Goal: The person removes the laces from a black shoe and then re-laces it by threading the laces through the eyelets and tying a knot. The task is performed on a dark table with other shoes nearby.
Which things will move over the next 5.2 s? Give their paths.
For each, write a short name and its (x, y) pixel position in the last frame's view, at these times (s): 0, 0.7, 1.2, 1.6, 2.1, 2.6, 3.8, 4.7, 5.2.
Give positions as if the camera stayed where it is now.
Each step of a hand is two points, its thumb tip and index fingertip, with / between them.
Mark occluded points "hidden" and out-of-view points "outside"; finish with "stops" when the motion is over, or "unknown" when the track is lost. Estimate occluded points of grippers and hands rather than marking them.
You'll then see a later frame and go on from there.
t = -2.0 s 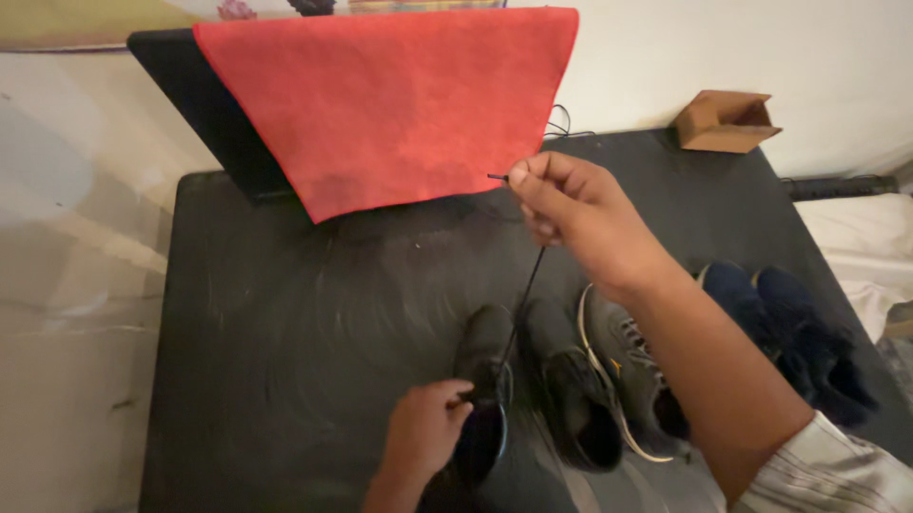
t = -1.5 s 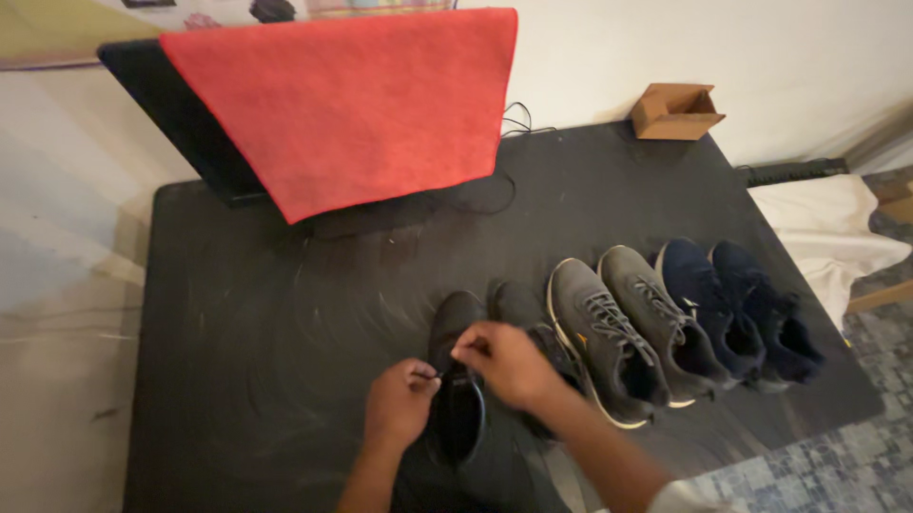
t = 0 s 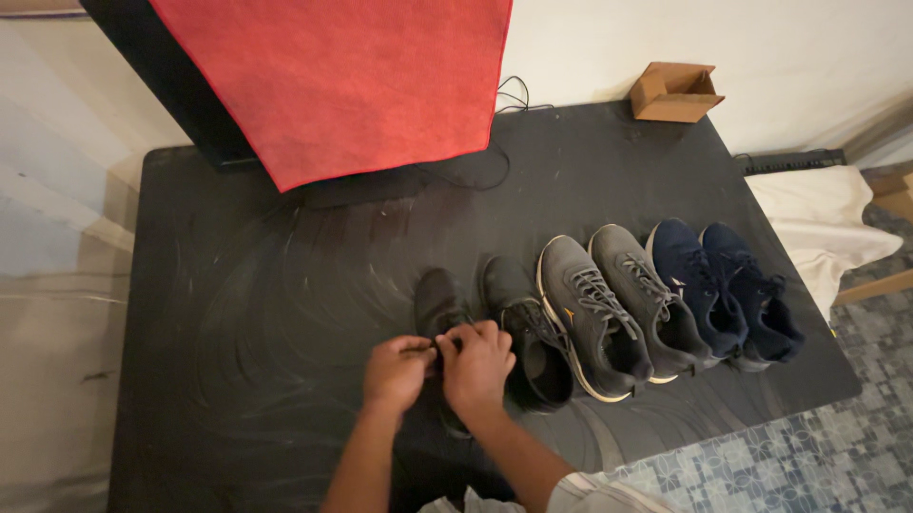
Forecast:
black shoelace: (435, 343) (430, 356) (430, 359) (427, 331) (442, 333) (455, 304) (454, 347) (468, 341) (465, 284)
left hand: (432, 350)/(434, 346) (426, 364)/(426, 360) (416, 345)/(420, 347) (325, 246)/(328, 244) (286, 215)/(281, 203) (444, 302)/(449, 314) (449, 345)/(444, 342) (465, 345)/(459, 343) (469, 292)/(461, 291)
right hand: (441, 338)/(450, 337) (438, 355)/(445, 354) (451, 377)/(462, 341) (488, 384)/(490, 360) (515, 301)/(533, 308) (484, 297)/(482, 292) (467, 354)/(470, 333) (475, 342)/(469, 341) (478, 240)/(476, 240)

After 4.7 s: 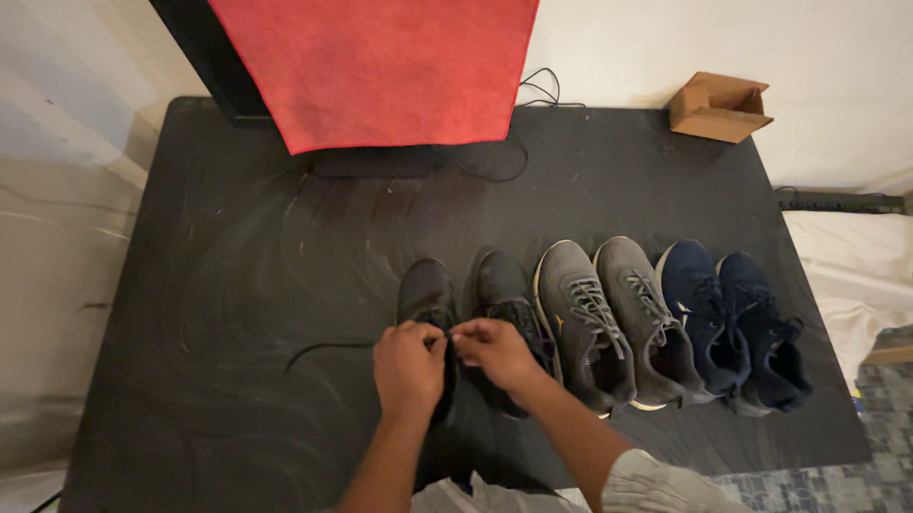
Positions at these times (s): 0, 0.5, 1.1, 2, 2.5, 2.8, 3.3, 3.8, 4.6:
black shoelace: (448, 335) (444, 276) (414, 317) (419, 313) (434, 314) (430, 319) (426, 311) (434, 318) (422, 311)
left hand: (442, 339)/(436, 336) (448, 285)/(442, 284) (370, 234)/(362, 274) (416, 326)/(395, 315) (434, 301)/(427, 279) (432, 300)/(417, 274) (426, 320)/(422, 314) (428, 323)/(422, 319) (387, 311)/(382, 307)
right hand: (456, 337)/(451, 335) (464, 234)/(463, 233) (437, 304)/(427, 308) (427, 310)/(443, 300) (429, 331)/(431, 321) (433, 320)/(429, 330) (436, 322)/(440, 314) (460, 330)/(448, 322) (444, 320)/(440, 315)

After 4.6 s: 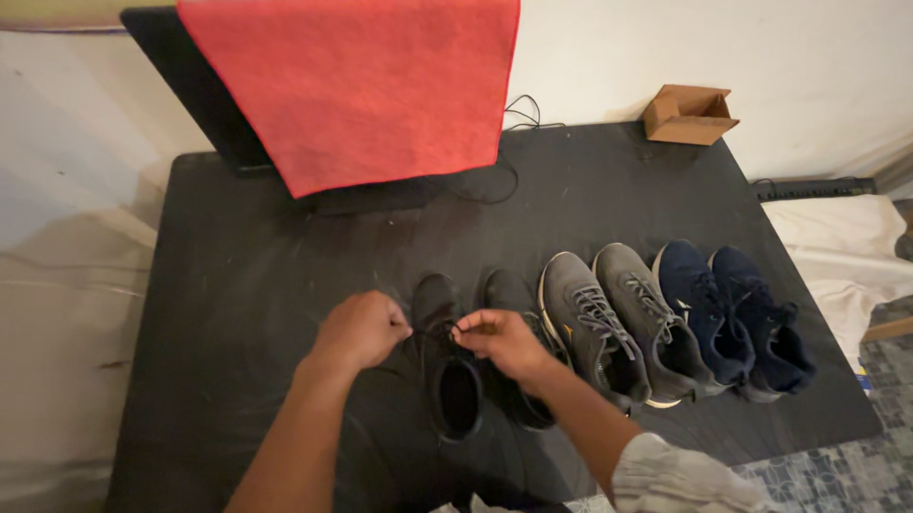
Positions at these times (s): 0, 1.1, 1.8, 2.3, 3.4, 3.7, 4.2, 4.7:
black leather shoe: (448, 356) (448, 356) (448, 356) (448, 356) (448, 356) (434, 342) (444, 332) (467, 315)
left hand: (404, 333)/(398, 330) (435, 317)/(424, 304) (439, 332)/(435, 330) (436, 334)/(436, 327) (408, 329)/(404, 317) (441, 356)/(396, 336) (428, 378)/(409, 332) (519, 363)/(504, 321)
right hand: (458, 337)/(454, 332) (447, 330)/(441, 336) (448, 334)/(441, 326) (441, 354)/(453, 339) (481, 345)/(480, 340) (502, 348)/(512, 308) (633, 343)/(689, 294) (659, 341)/(699, 306)

